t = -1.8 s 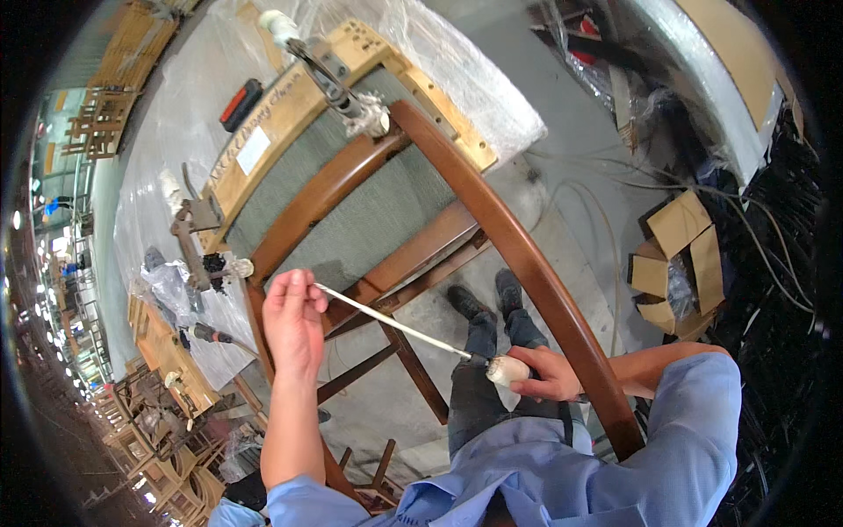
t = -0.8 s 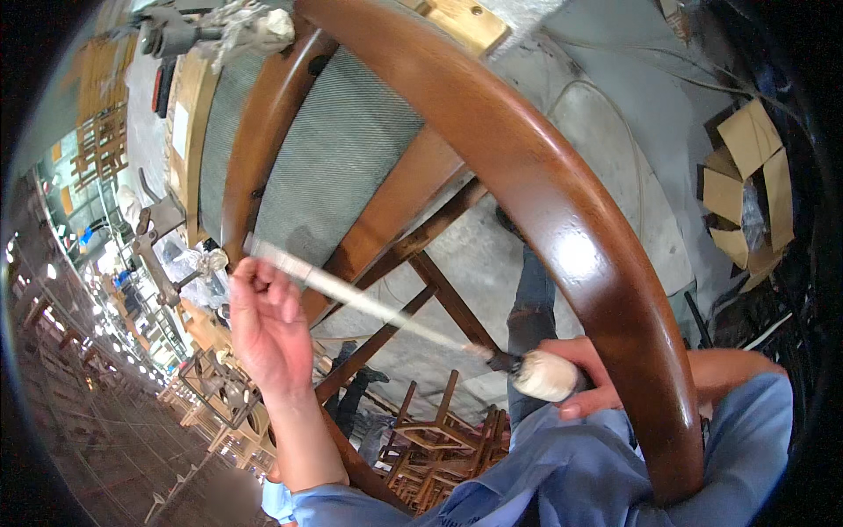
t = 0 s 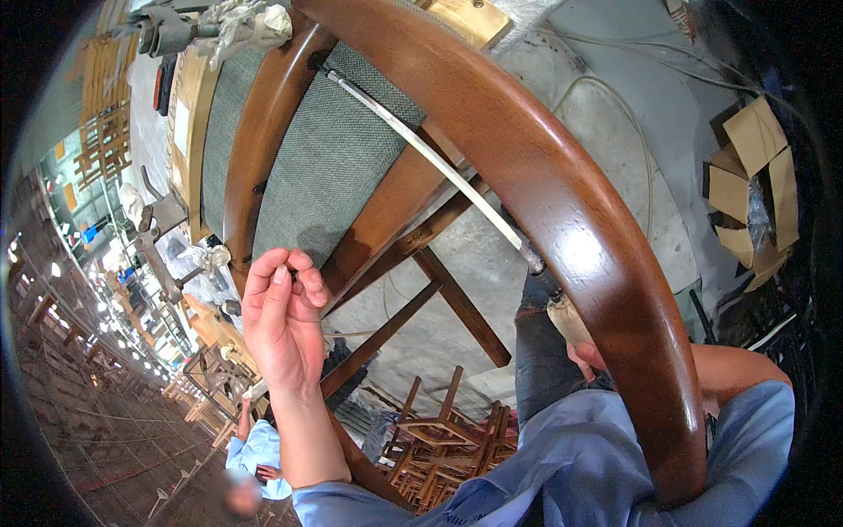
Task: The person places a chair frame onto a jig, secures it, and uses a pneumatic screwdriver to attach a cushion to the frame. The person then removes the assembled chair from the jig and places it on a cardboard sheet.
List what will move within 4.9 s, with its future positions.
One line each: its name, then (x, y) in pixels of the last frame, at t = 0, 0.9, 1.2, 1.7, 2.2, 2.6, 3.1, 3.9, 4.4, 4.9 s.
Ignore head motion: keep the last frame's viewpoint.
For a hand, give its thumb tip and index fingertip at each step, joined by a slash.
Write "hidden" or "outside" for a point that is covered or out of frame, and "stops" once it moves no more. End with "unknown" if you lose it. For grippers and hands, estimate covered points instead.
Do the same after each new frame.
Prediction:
pneumatic screwdriver with long white shaft: (564, 316) (556, 315) (563, 326) (560, 310) (594, 303) (529, 387) (526, 382) (476, 353) (472, 353) (462, 348)
small black screw: (292, 274) (299, 273) (306, 276) (313, 275) (303, 266) (296, 259) (288, 251) hidden hidden hidden
left hand: (280, 276)/(282, 246) (283, 276)/(286, 255) (293, 279)/(297, 256) (291, 275)/(297, 250) (290, 258)/(303, 244) (261, 246)/(282, 250) (280, 240)/(298, 240) (318, 236)/(323, 232) (318, 235)/(324, 230) (270, 240)/(272, 221)
right hand: (581, 304)/(553, 304) (564, 334)/(541, 306) (573, 346)/(548, 318) (573, 350)/(548, 318) (589, 357)/(574, 330) (526, 422)/(526, 391) (538, 410)/(515, 391) (474, 384)/(467, 356) (470, 384)/(463, 356) (458, 378)/(454, 353)

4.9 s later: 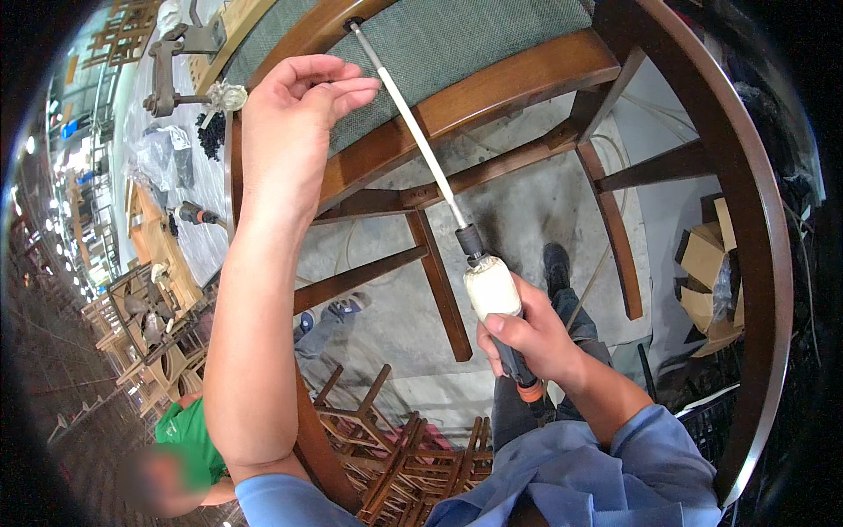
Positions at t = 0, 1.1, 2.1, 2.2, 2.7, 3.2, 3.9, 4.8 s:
pneumatic screwdriver with long white shaft: (490, 286) (543, 314) (535, 318) (543, 314) (579, 307) (579, 300) (580, 296) (572, 296)
left hand: (334, 75)/(342, 63) (375, 67)/(380, 91) (470, 91)/(432, 59) (509, 136)/(484, 92) (564, 222)/(559, 183) (541, 181)/(542, 146) (504, 144)/(499, 126) (495, 149)/(495, 116)
right hand: (483, 318)/(471, 296) (538, 347)/(532, 316) (537, 348)/(522, 322) (543, 345)/(527, 318) (579, 333)/(565, 310) (577, 326)/(566, 301) (577, 321)/(567, 295) (561, 320)/(555, 293)

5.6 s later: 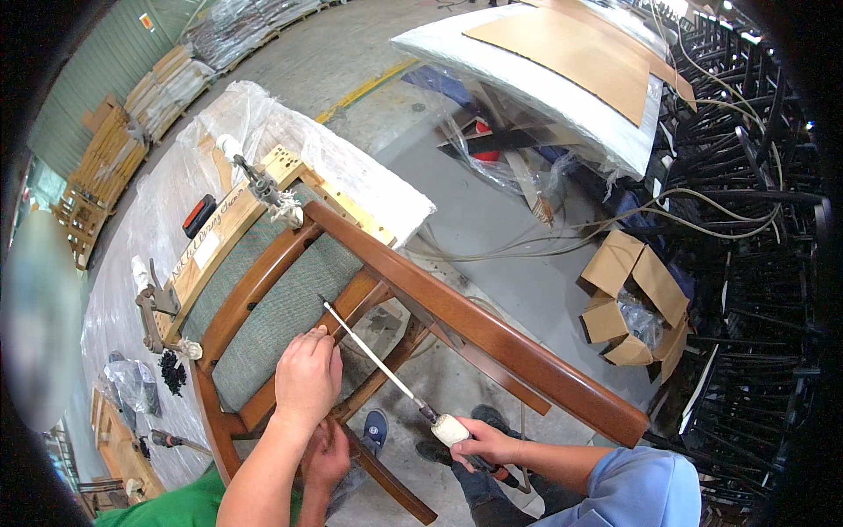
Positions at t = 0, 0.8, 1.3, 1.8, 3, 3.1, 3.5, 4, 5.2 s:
pneumatic screwdriver with long white shaft: (448, 430) (379, 471) (353, 492) (351, 510) (383, 485) (456, 482) (613, 338) (352, 163) (342, 161)
metal toggle clamp with white wrapped ends: (153, 310) (153, 310) (153, 310) (153, 310) (153, 310) (153, 310) (153, 310) (153, 310) (192, 310)
metal toggle clamp with white wrapped ends: (259, 184) (259, 184) (259, 184) (259, 184) (259, 184) (259, 184) (259, 184) (259, 184) (240, 157)
small black screw: (321, 299) (244, 365) (219, 363) (218, 365) hidden hidden hidden hidden hidden
left hand: (334, 353)/(329, 342) (357, 356)/(348, 329) (357, 350)/(350, 339) (370, 353)/(363, 330) (361, 358)/(354, 325) (360, 361)/(350, 326) (356, 354)/(347, 320) (371, 367)/(363, 336) (165, 262)/(174, 267)
right hand: (451, 450)/(438, 438) (397, 483)/(386, 474) (357, 494)/(349, 491) (351, 493)/(347, 502) (403, 490)/(398, 491) (469, 489)/(467, 482) (607, 352)/(611, 336) (355, 183)/(379, 174) (215, 129)/(223, 138)

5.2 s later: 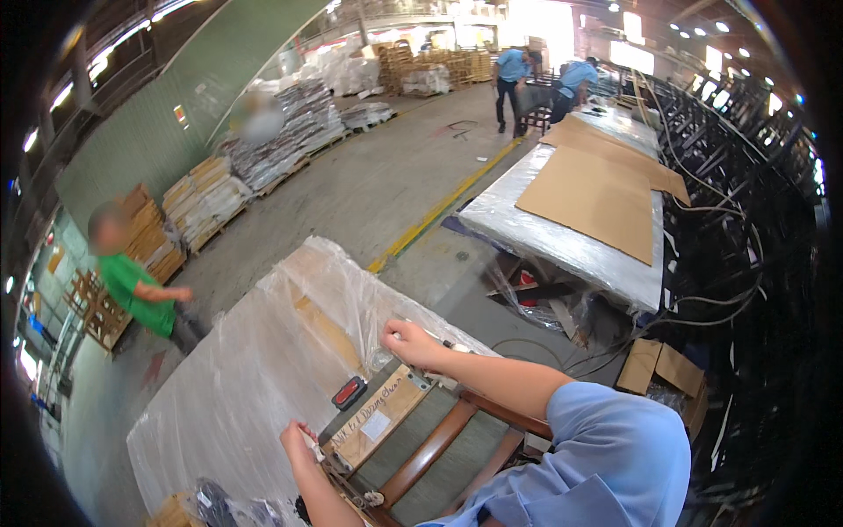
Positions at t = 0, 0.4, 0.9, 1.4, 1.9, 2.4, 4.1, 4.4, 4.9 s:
wooden chair with gray-green back cushion: (454, 468) (454, 468) (446, 468) (443, 466) (541, 512) (640, 494) (614, 120) (611, 122) (609, 141)
left hand: (292, 419)/(302, 424) (266, 429)/(286, 434) outside outside outside outside (619, 201)/(600, 183) (631, 197)/(612, 180) (645, 185)/(628, 173)
right hand: (384, 337)/(387, 342) (380, 334)/(382, 334) (487, 414)/(497, 409) (475, 411)/(479, 414) (596, 480)/(602, 482) (690, 494)/(692, 489) (658, 112)/(657, 104) (646, 115)/(643, 108) (641, 136)/(643, 131)

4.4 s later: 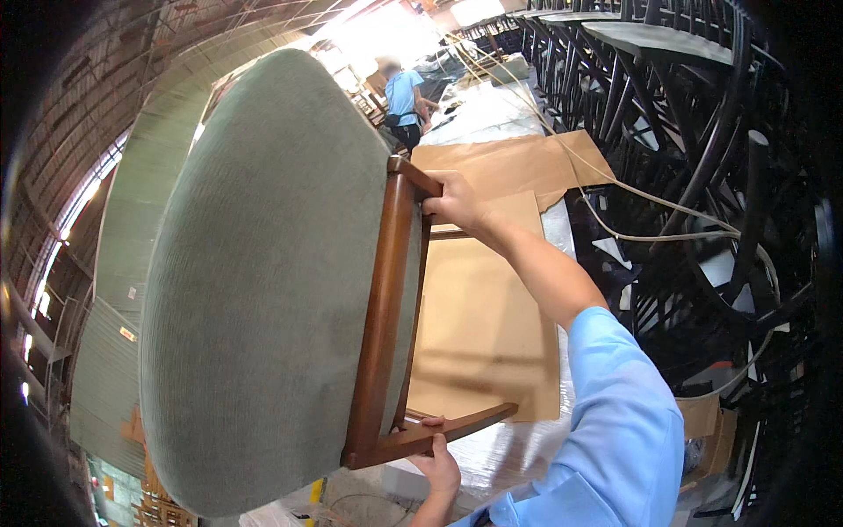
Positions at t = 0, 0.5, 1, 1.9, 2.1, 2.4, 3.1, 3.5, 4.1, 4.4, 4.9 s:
wooden chair with gray-green back cushion: (356, 310) (409, 271) (478, 272) (515, 288) (516, 272) (421, 301) (421, 301) (421, 301) (421, 301) (425, 291) (429, 286)
left hand: (442, 432)/(397, 424) (470, 381)/(435, 369) (476, 421)/(472, 406) (467, 385)/(463, 371) (468, 390)/(465, 379) (466, 389)/(460, 375) (464, 389)/(459, 373) (463, 385)/(457, 371) (469, 390)/(464, 374) stops
right hand: (424, 205)/(415, 190) (470, 194)/(472, 175) (516, 387)/(522, 352) (521, 366)/(535, 345) (517, 356)/(538, 343) (349, 393)/(356, 392) (296, 408)/(320, 383) (303, 417)/(327, 390) (500, 395)/(504, 402) (542, 247)/(541, 246) (538, 242)/(540, 240)

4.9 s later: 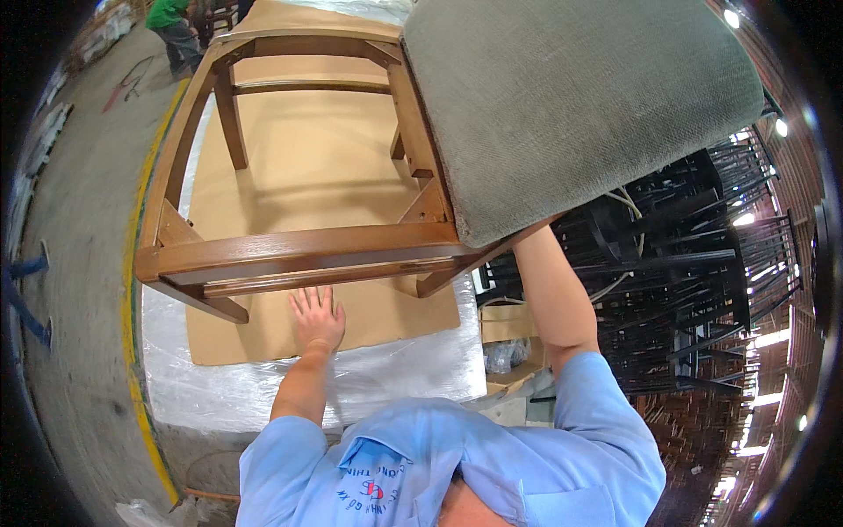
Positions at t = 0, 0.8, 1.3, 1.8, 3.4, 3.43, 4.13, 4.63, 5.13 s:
wooden chair with gray-green back cushion: (435, 165) (422, 153) (399, 134) (433, 167) (371, 47) (382, 48) (371, 53) (362, 87) (341, 21)
right hand: (524, 149)/(499, 143) (531, 148)/(505, 139) (493, 228)/(516, 203) (449, 321)/(466, 271) (438, 136)/(446, 127) (459, 127)/(474, 117) (473, 107)/(489, 109) (470, 185)/(480, 181) (433, 107)/(446, 106)

